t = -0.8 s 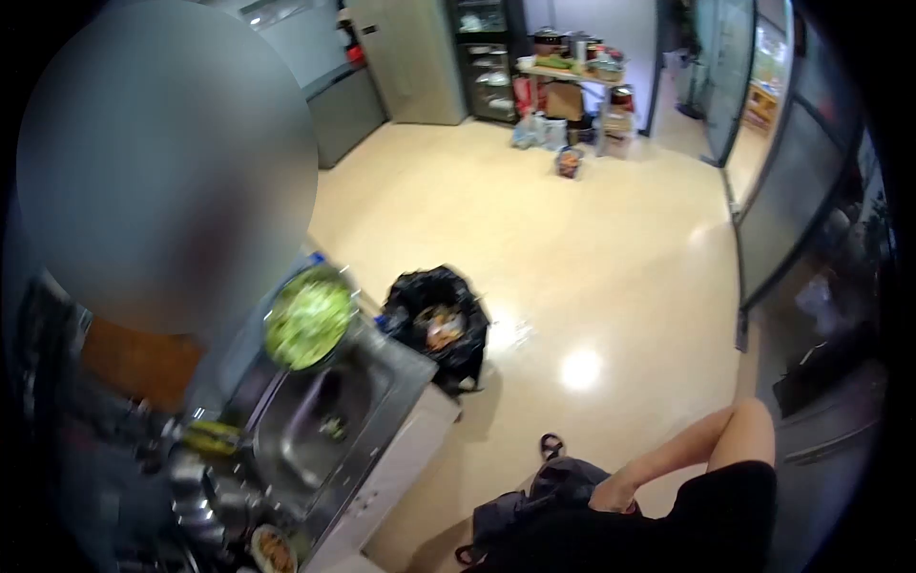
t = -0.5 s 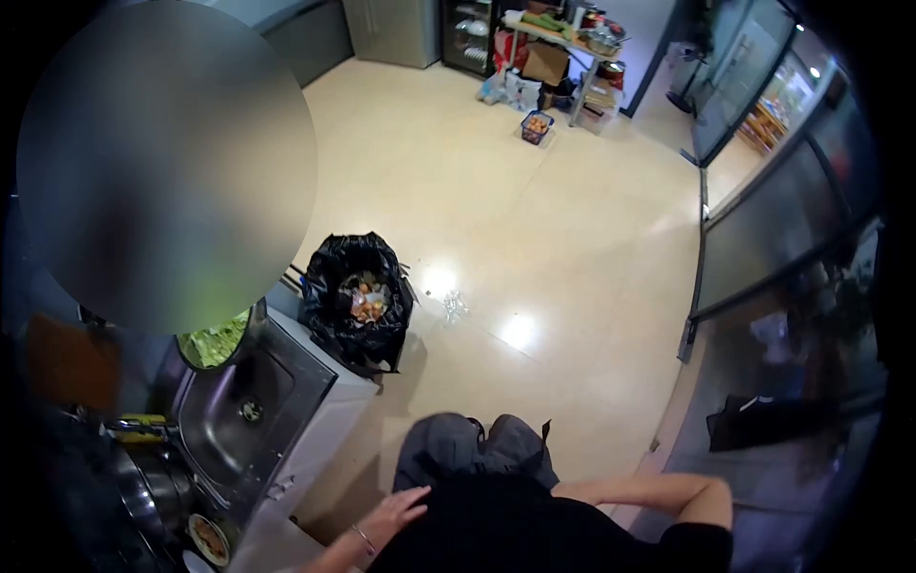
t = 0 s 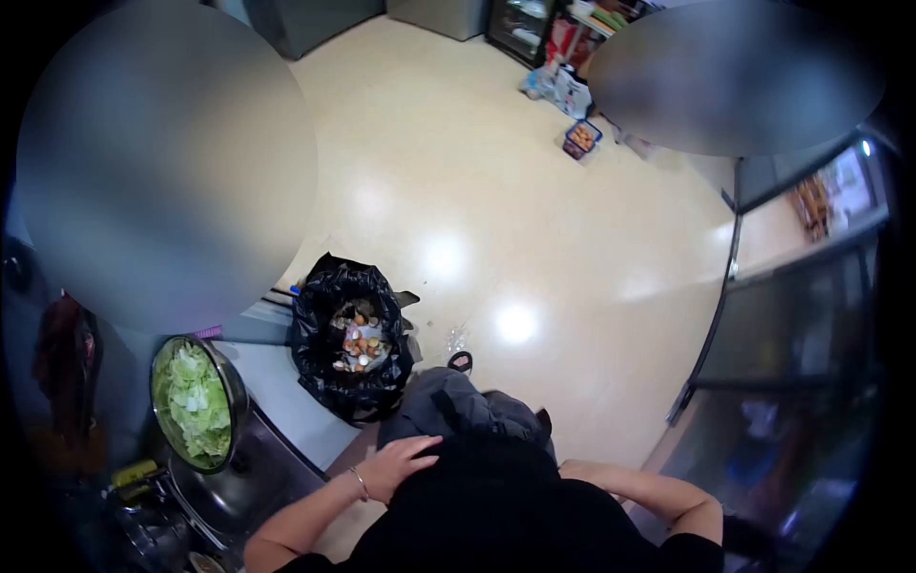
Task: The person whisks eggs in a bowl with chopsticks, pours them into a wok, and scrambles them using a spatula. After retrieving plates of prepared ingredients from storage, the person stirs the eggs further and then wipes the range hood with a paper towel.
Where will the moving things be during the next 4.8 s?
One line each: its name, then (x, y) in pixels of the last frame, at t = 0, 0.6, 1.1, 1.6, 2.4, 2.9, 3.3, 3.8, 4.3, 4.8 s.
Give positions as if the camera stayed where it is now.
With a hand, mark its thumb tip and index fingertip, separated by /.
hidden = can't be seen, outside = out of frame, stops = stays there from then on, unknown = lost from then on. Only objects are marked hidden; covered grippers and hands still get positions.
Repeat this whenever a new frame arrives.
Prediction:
white paper towel: hidden hidden hidden hidden hidden hidden (43, 317) (86, 155) (134, 82) (262, 25)
left hand: (408, 494)/(439, 460) (353, 240)/(363, 203) unknown
right hand: (552, 499)/(550, 493) (485, 166)/(489, 170) unknown

